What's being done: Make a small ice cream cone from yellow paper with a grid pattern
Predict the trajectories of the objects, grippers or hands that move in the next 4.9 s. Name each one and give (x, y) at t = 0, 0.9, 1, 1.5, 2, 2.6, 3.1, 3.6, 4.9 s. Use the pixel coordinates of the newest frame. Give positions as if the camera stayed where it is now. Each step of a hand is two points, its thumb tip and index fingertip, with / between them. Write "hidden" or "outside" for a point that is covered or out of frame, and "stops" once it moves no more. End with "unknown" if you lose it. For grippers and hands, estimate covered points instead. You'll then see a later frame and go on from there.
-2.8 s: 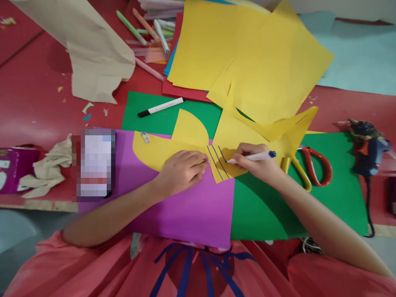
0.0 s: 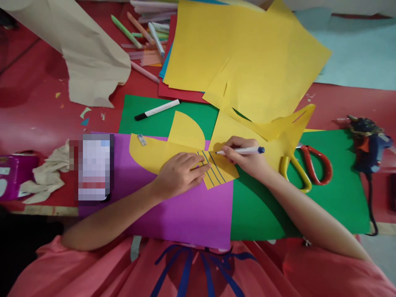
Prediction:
white marker with blue end: (241, 151) (246, 161) (247, 162) (251, 169) (252, 172) (251, 151) (243, 144) (244, 145) (255, 159)
left hand: (203, 172)/(209, 167) (203, 171)/(209, 166) (203, 171)/(209, 166) (203, 172)/(208, 167) (203, 172)/(208, 167) (206, 179)/(214, 163) (204, 175)/(212, 159) stops
right hand: (223, 148)/(226, 155) (226, 158)/(235, 167) (227, 160)/(236, 169) (232, 169)/(243, 176) (235, 175)/(247, 179) (229, 148)/(230, 148) (223, 140)/(226, 148) (224, 143)/(231, 150) (236, 159)/(245, 168)

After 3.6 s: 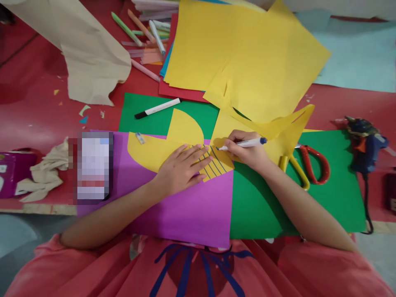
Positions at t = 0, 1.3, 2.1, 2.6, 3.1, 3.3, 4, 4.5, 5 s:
white marker with blue end: (244, 144) (255, 159) (259, 154) (263, 155) (252, 154) (249, 156) (248, 160) (238, 162) (235, 163)
small yellow paper piece with blue lines: (215, 163) (215, 163) (215, 159) (230, 161) (226, 160) (222, 159) stops
left hand: (203, 173)/(212, 159) (204, 173)/(211, 159) (197, 167)/(206, 160) (205, 186)/(217, 179) (202, 173)/(215, 165) (200, 169)/(211, 158) (201, 182)/(212, 176) stops
right hand: (224, 142)/(231, 149) (236, 158)/(244, 167) (241, 147)/(236, 145) (245, 146)/(240, 149) (233, 146)/(230, 147) (232, 149)/(229, 147) (227, 156)/(228, 160) (215, 160)/(225, 168) (214, 162)/(223, 170)

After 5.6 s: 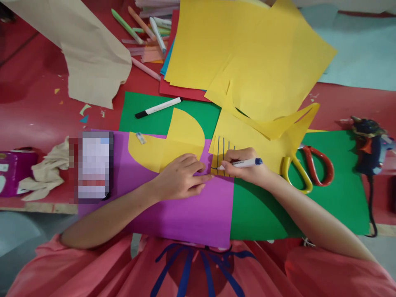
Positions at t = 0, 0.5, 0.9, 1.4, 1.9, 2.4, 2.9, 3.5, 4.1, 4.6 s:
white marker with blue end: (240, 164) (247, 165) (258, 167) (271, 168) (274, 167) (248, 161) (238, 163) (251, 163) (271, 163) (275, 163)
right hand: (220, 164)/(234, 170) (228, 163)/(242, 171) (237, 164)/(249, 173) (249, 164)/(261, 173) (254, 162)/(263, 173) (227, 156)/(234, 164) (217, 160)/(224, 166) (230, 159)/(238, 167) (249, 159)/(256, 168) (254, 158)/(259, 168)

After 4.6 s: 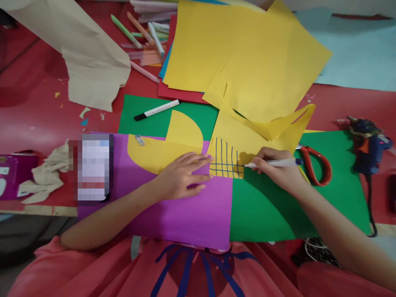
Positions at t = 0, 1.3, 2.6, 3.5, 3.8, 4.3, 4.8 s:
white marker with blue end: (272, 163) (238, 158) (271, 160) (267, 161) (262, 156) (233, 157) (237, 157)
left hand: (202, 183)/(210, 180) (202, 184)/(210, 180) (202, 183)/(210, 180) (204, 187)/(213, 172) stops
right hand: (252, 159)/(257, 168) (219, 156)/(224, 162) (250, 154)/(257, 162) (255, 153)/(243, 152) (240, 147)/(244, 154) (212, 155)/(223, 160) (217, 155)/(228, 161)

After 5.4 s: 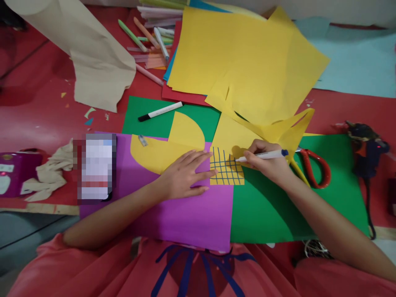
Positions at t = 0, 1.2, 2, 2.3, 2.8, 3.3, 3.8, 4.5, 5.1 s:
white marker with blue end: (262, 156) (234, 154) (252, 152) (260, 151) (257, 146) (235, 149) (242, 149) (256, 147) (258, 146)
right hand: (242, 152)/(253, 159) (215, 152)/(225, 156) (234, 149)/(242, 154) (241, 148)/(249, 154) (238, 142)/(245, 149) (215, 146)/(226, 152) (225, 146)/(234, 151) (237, 143)/(245, 149) (240, 136)/(240, 145)

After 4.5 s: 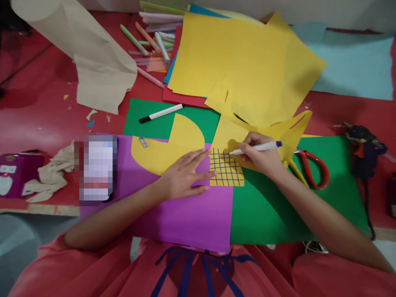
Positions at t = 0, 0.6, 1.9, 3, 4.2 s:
white marker with blue end: (256, 148) (257, 148) (246, 147) (255, 153) (249, 155)
small yellow paper piece with blue lines: (225, 168) (226, 169) (225, 169) (224, 165) (213, 161)
clear marker cap: (144, 143) (144, 143) (144, 143) (144, 143) (155, 137)
left hand: (206, 186)/(216, 174) (206, 186)/(215, 175) (207, 186)/(216, 174) (204, 177)/(214, 167) (157, 140)/(154, 140)
right hand: (237, 144)/(245, 151) (240, 138)/(240, 146) (229, 143)/(234, 151) (234, 158)/(237, 139) (248, 141)/(231, 147)

